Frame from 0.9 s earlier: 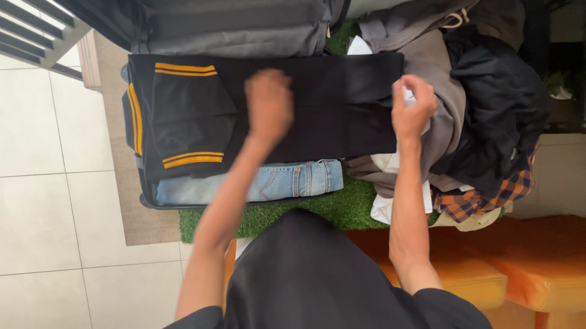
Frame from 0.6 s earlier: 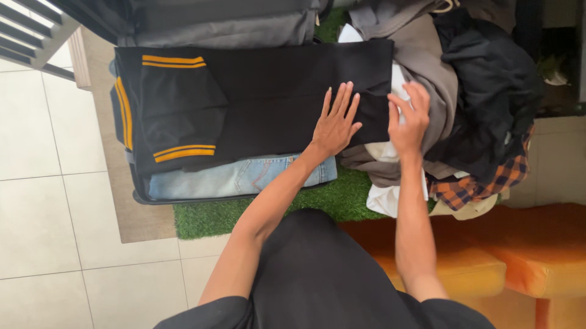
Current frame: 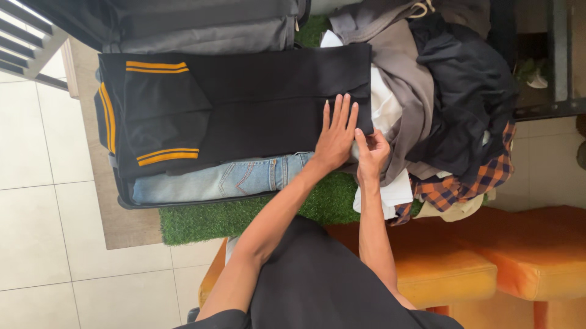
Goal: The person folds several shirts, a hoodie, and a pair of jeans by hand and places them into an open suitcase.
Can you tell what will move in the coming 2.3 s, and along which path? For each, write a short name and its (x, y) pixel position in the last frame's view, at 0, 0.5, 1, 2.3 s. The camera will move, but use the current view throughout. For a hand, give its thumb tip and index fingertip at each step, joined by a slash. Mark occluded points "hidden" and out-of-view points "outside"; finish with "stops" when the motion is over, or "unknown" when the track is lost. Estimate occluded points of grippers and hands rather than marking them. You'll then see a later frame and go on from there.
left hand: (349, 133)/(355, 101) (359, 136)/(365, 99) (364, 101)/(347, 72) (313, 84)/(306, 67)
right hand: (358, 133)/(361, 131) (369, 89)/(353, 84) (379, 69)/(355, 64) (335, 114)/(339, 102)

